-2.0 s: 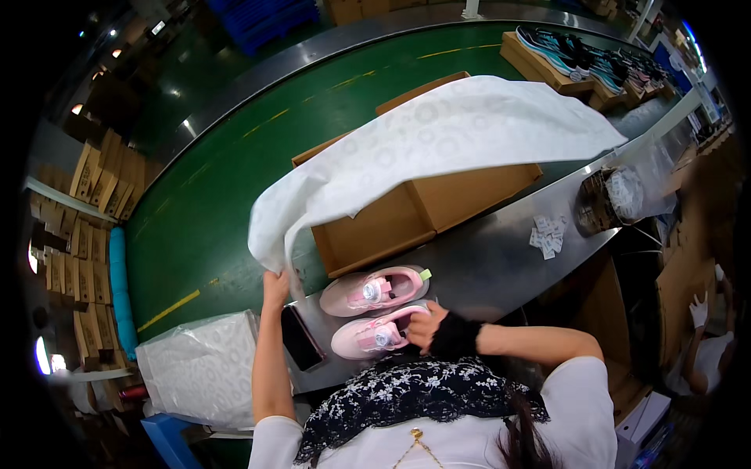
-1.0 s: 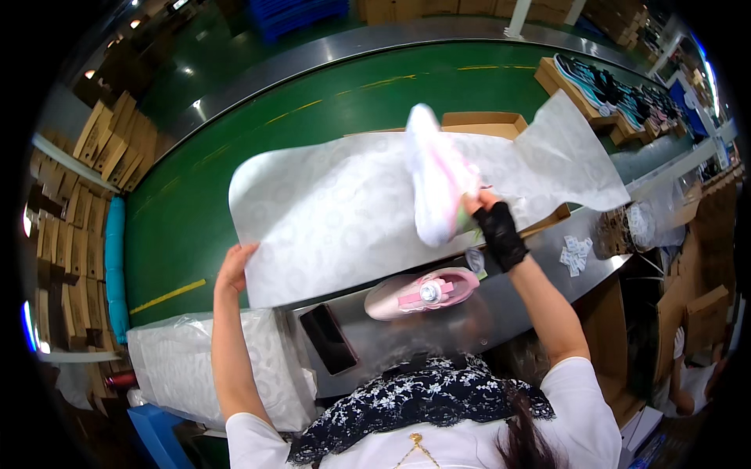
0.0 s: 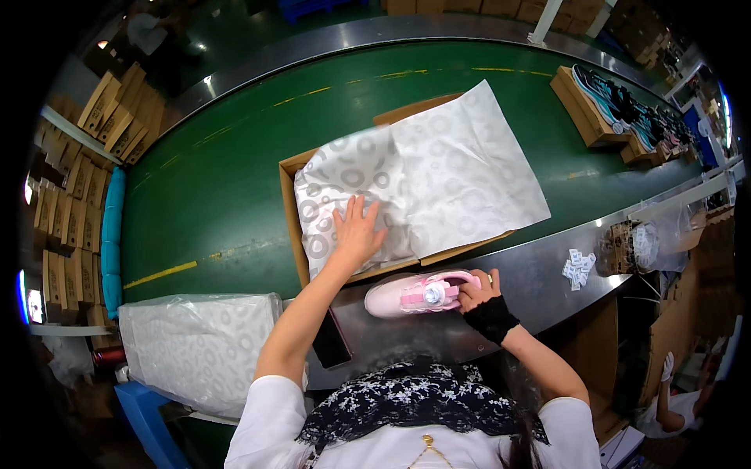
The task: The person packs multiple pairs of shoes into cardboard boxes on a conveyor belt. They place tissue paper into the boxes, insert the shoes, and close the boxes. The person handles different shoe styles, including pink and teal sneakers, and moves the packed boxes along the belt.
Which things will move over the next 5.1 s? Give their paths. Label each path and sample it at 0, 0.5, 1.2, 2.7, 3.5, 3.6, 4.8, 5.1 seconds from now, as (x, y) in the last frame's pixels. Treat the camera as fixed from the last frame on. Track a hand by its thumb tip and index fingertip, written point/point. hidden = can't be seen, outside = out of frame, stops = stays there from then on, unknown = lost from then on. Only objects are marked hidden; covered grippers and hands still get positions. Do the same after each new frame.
white patterned tissue sheet: (417, 188) (390, 175) (378, 185) hidden hidden hidden hidden hidden
pink sneaker: (422, 294) (362, 237) hidden hidden hidden hidden hidden hidden
brown cardboard shoebox: (393, 199) (393, 199) (426, 177) (205, 418) hidden hidden hidden hidden
left hand: (382, 233)/(371, 202) (355, 285)/(328, 239) (325, 214)/(329, 206) (217, 436)/(216, 419) (426, 311)/(388, 288) (427, 314)/(388, 289) (445, 300)/(417, 280) (355, 324)/(330, 313)
right hand: (462, 303)/(466, 294) (432, 265)/(435, 244) (457, 235)/(463, 221) (502, 282)/(512, 269) (533, 220)/(540, 210) (543, 201)/(551, 193) (532, 215)/(539, 194) (514, 213)/(524, 184)

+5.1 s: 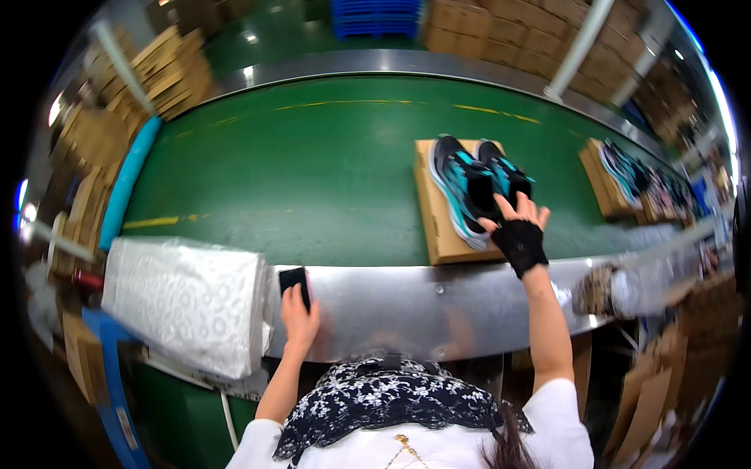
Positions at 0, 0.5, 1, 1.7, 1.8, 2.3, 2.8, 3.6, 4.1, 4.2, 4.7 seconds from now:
brown cardboard shoebox: (452, 211) (452, 211) (452, 211) (420, 187) (436, 182) (364, 185) (204, 456) outside outside outside outside
black and teal sneaker: (460, 190) (434, 232) (361, 339) (380, 323) stops
black and teal sneaker: (505, 176) (467, 201) (397, 296) (397, 286) stops
left hand: (321, 300)/(301, 284) (401, 239)/(388, 212) (409, 326)/(392, 302) (436, 273)/(414, 230) (449, 254)/(432, 220) (422, 295)/(372, 265) (302, 466)/outside outside outside outside outside
right hand: (483, 222)/(498, 200) (456, 247)/(476, 233) (434, 348)/(435, 332) (375, 271)/(373, 248) (380, 267)/(379, 241) (427, 276)/(428, 238) (305, 444)/(268, 403) outside outside outside outside

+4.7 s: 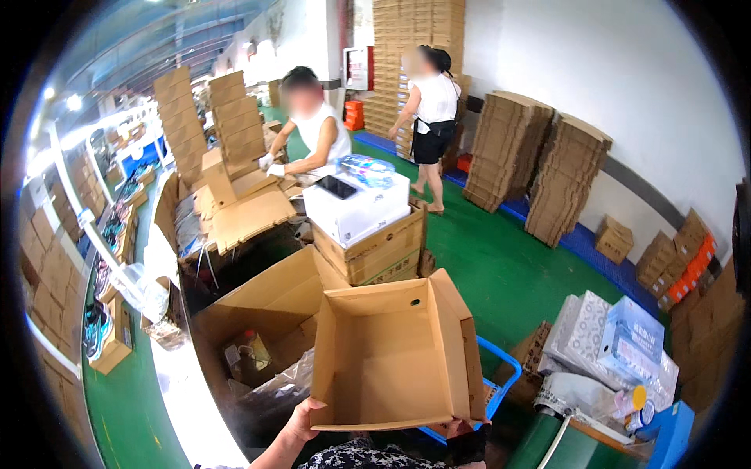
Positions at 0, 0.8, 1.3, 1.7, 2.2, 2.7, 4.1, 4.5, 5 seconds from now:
brown cardboard shoebox: (397, 354) (296, 353) (261, 399) (154, 436) outside outside stops
small white desiccant packet: hidden hidden hidden hidden hidden (161, 387) outside stops
left hand: (321, 404)/(335, 392) (256, 432)/(265, 418) outside unknown
right hand: (480, 406)/(469, 396) (411, 362)/(393, 364) (376, 364)/(358, 373) (300, 414)/(292, 428) (259, 439)/(260, 444) (185, 401)/(184, 387) outside unknown

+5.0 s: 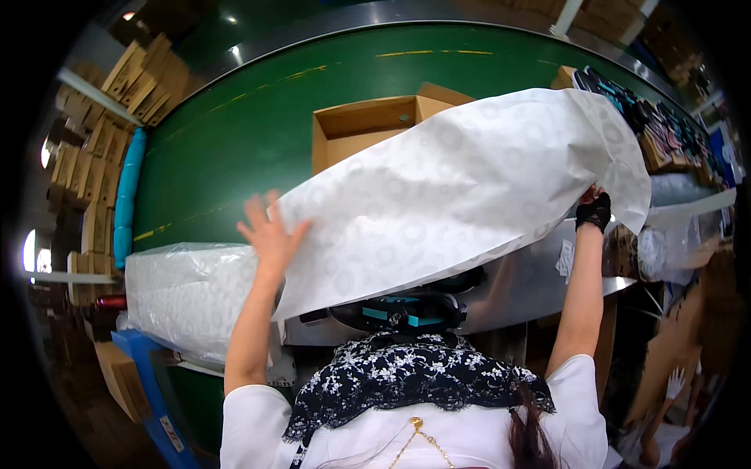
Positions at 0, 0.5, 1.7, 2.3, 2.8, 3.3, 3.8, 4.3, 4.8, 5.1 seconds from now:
black and teal sneaker: (397, 313) (397, 313) (397, 313) (371, 136) (456, 115) (337, 183) hidden hidden hidden hidden
black and teal sneaker: (446, 283) (446, 283) (446, 283) (446, 283) (446, 283) (446, 283) (446, 283) (440, 270) (399, 303) (306, 324)
white patterned tissue sheet: (458, 188) (418, 182) (394, 157) (317, 144) (333, 153) (329, 158) (354, 141) (366, 151) (294, 158) (263, 184)
left hand: (299, 226)/(273, 198) (255, 193)/(259, 188) (247, 187)/(250, 191) (263, 211)/(257, 212) (239, 213)/(243, 206) (227, 172)/(237, 160) (345, 220)/(344, 205) (356, 217)/(354, 197) (368, 333)/(363, 288) (290, 344)/(281, 313)
right hand: (597, 183)/(593, 182) (486, 267)/(514, 234) (543, 226)/(557, 210) (395, 188)/(400, 182) (468, 153)/(465, 158) (339, 215)/(357, 211) (457, 194)/(490, 181) (456, 284)/(476, 258) (368, 307)/(379, 272) (294, 240)/(270, 208)

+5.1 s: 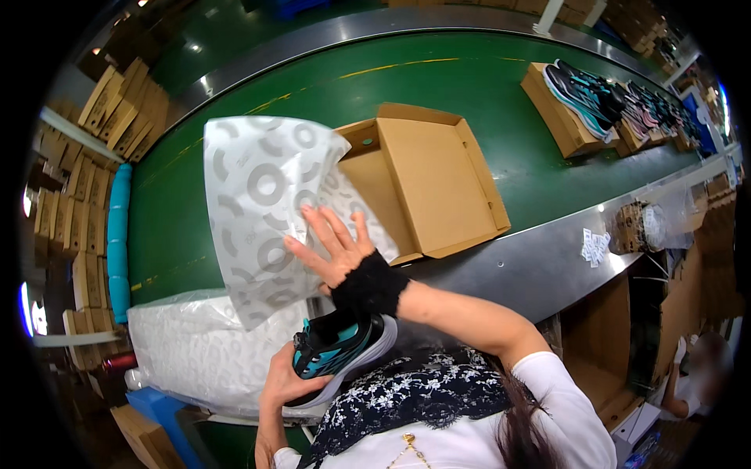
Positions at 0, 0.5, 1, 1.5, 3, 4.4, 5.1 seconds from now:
brown cardboard shoebox: (399, 193) (399, 193) (399, 193) (399, 193) (500, 276) (462, 360) outside
black and teal sneaker: (338, 352) (324, 306) (327, 250) (345, 186) hidden hidden hidden
white patterned tissue sheet: (287, 211) (407, 169) (408, 161) (406, 160) hidden hidden hidden
left hand: (331, 376)/(315, 345) (326, 357)/(294, 315) (335, 314)/(310, 270) (351, 191)/(360, 197) (432, 192)/(428, 205) (365, 444)/(375, 404) outside
right hand: (327, 268)/(302, 236) (503, 193)/(493, 185) (439, 204)/(453, 205) (432, 220)/(430, 215) (536, 325)/(534, 322) (558, 318)/(562, 300) (551, 317)/(548, 313)

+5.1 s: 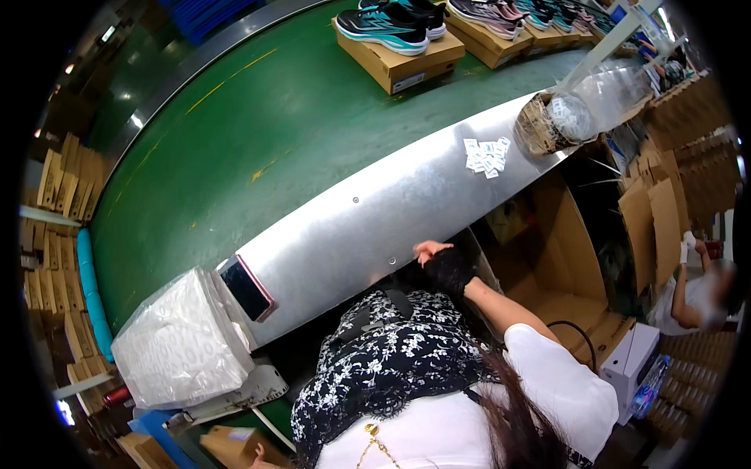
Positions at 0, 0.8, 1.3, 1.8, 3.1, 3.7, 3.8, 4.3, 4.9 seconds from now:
brown cardboard shoebox: (401, 61) (401, 61) (401, 61) (401, 61) (375, 97) (377, 108) stops
pair of black and teal sneakers: (391, 25) (391, 25) (395, 24) (402, 57) (393, 211) stops
small white desiccant packet: hidden (458, 162) (368, 237) (332, 235) (331, 193) (322, 184) (322, 184) (322, 184) hidden
left hand: (212, 458)/(212, 450) (376, 200)/(377, 199) (363, 213)/(370, 217) (319, 215)/(328, 218) (335, 170)/(328, 163) (214, 319)/(211, 326) (218, 343)/(217, 352) (197, 351)/(199, 358) (302, 118)/(303, 118)
right hand: (427, 251)/(425, 247) (455, 156)/(451, 156) (413, 44)/(410, 29) (410, 46)/(426, 41) (483, 89)/(475, 87) (472, 158)/(471, 158) (468, 157)/(470, 156) (469, 154)/(473, 152) (337, 151)/(340, 110)

